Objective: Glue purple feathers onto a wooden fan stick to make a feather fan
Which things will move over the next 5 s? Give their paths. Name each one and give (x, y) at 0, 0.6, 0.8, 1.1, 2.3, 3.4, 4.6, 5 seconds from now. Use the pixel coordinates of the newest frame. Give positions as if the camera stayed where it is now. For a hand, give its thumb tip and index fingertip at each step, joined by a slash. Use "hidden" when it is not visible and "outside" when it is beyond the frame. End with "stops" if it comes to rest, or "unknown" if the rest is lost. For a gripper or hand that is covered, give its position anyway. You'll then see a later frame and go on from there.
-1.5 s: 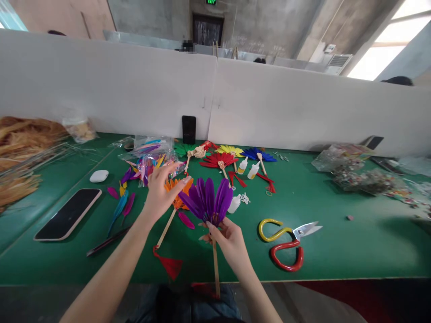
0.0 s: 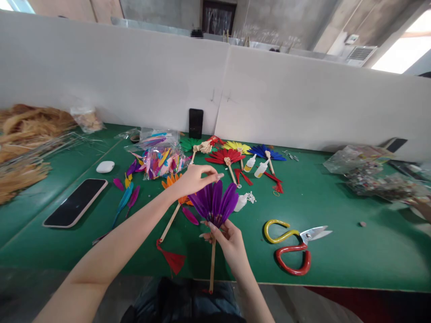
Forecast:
purple feather fan with wooden handle: (215, 211) (221, 183) (215, 177) (214, 174) (216, 186) (217, 208) (217, 200) (217, 193)
magenta feather: (191, 216) (191, 216) (191, 216) (191, 216) (191, 216) (191, 216) (176, 220) (168, 220)
left hand: (222, 176)/(220, 181) (229, 225)/(232, 199) (227, 216)/(231, 200) (224, 207)/(229, 197) (214, 209)/(225, 208) (167, 224)/(162, 231) (169, 220)/(174, 221) (168, 220)/(171, 222)
right hand: (211, 224)/(208, 220) (229, 205)/(237, 177) (227, 209)/(240, 179) (225, 216)/(235, 187) (223, 216)/(211, 225) (208, 260)/(200, 260) (207, 245)/(219, 219) (204, 254)/(205, 228)

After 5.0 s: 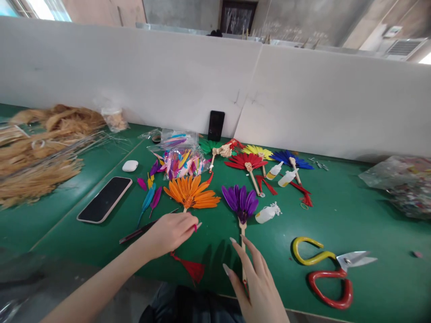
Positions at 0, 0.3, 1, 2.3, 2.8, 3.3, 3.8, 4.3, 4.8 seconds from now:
magenta feather: (195, 228) (149, 188) (157, 202) stops
left hand: (192, 226)/(195, 228) (156, 191)/(154, 180) (191, 217)/(195, 196) (201, 198)/(202, 191) (201, 199)/(203, 191) (200, 198)/(202, 190) (191, 192)/(197, 187) (182, 188)/(190, 181) (172, 226)/(178, 206)
right hand: (230, 268)/(231, 240) (221, 222)/(218, 201) (217, 191)/(207, 187) (217, 189)/(206, 185) (219, 186)/(210, 179) (223, 181)/(219, 172) (206, 196)/(202, 191) (205, 196)/(200, 187) (194, 208)/(187, 195)

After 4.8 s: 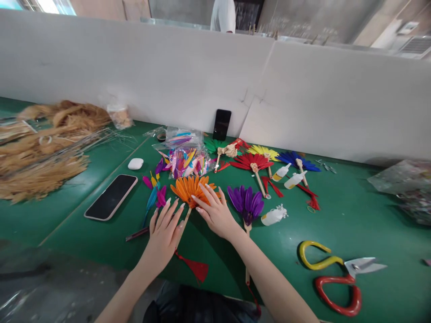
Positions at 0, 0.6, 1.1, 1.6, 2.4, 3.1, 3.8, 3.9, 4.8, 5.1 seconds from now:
right hand: (200, 208)/(193, 195) (235, 265)/(233, 240) (235, 270)/(235, 243) (210, 268)/(208, 236) unknown

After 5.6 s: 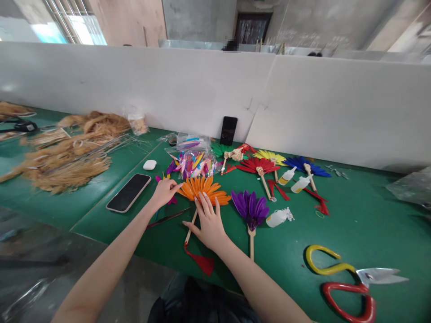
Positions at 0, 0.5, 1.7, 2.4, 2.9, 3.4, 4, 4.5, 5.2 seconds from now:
left hand: (183, 184)/(176, 192) (182, 183)/(177, 191) (198, 194)/(206, 190) (199, 210)/(206, 198) (196, 208)/(203, 195) (201, 213)/(204, 192) (201, 213)/(204, 191) (202, 215)/(205, 193) (190, 201)/(190, 182)
right hand: (186, 221)/(195, 198) (187, 221)/(195, 198) (241, 239)/(232, 236) (247, 246)/(239, 241) (248, 245)/(240, 241) (224, 176)/(230, 186) (218, 186)/(222, 187) (220, 185)/(223, 188) (221, 183)/(224, 187)

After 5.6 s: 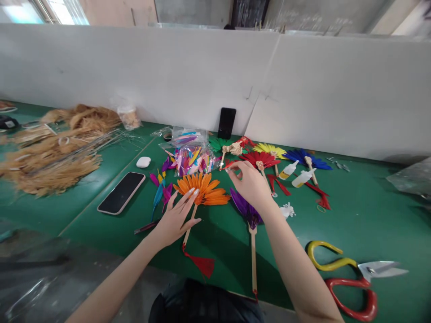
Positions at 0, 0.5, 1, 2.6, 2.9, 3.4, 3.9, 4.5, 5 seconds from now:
single purple feather: (166, 165) (166, 165) (166, 165) (166, 165) (166, 163) (179, 172) (248, 208) (242, 201) (239, 203)
left hand: (198, 218)/(200, 194) (199, 227)/(201, 202) (209, 249)/(222, 230) (160, 180)/(156, 176) (163, 167)/(166, 163) (171, 173)/(175, 167) (238, 198)/(241, 196) (249, 199)/(242, 205) (246, 207)/(240, 205)
right hand: (229, 171)/(229, 171) (260, 213)/(254, 210) (232, 276)/(238, 240) (323, 230)/(357, 223) (338, 237)/(349, 228) (339, 246)/(321, 234) (265, 221)/(251, 218) (276, 238)/(264, 231) (255, 254)/(270, 227)

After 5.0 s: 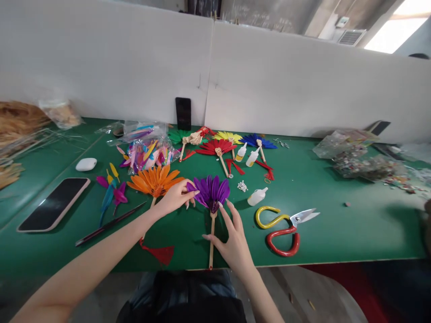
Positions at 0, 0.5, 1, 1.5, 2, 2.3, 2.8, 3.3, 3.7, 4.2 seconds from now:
purple feather fan with wooden handle: (213, 197) (213, 197) (213, 197) (213, 197) (213, 197) (213, 197) (213, 197) (216, 189) (184, 164) (184, 165)
single purple feather: (194, 190) (196, 191) (196, 191) (197, 189) (197, 187) (191, 188) (184, 197) stops
left hand: (199, 193)/(196, 192) (201, 194)/(198, 193) (202, 194)/(198, 192) (202, 191)/(198, 184) (201, 190)/(198, 180) (194, 185)/(191, 172) (189, 184)/(188, 178) (204, 178)/(205, 173) (189, 166)/(196, 163) (189, 169)/(192, 163)
right hand: (210, 232)/(220, 205) (208, 232)/(216, 205) (209, 232)/(214, 206) (209, 233)/(210, 210) (209, 232)/(210, 210) (220, 227)/(228, 206) (220, 223)/(232, 221) (216, 219)/(216, 229) (190, 193)/(187, 199) (193, 185)/(193, 197)

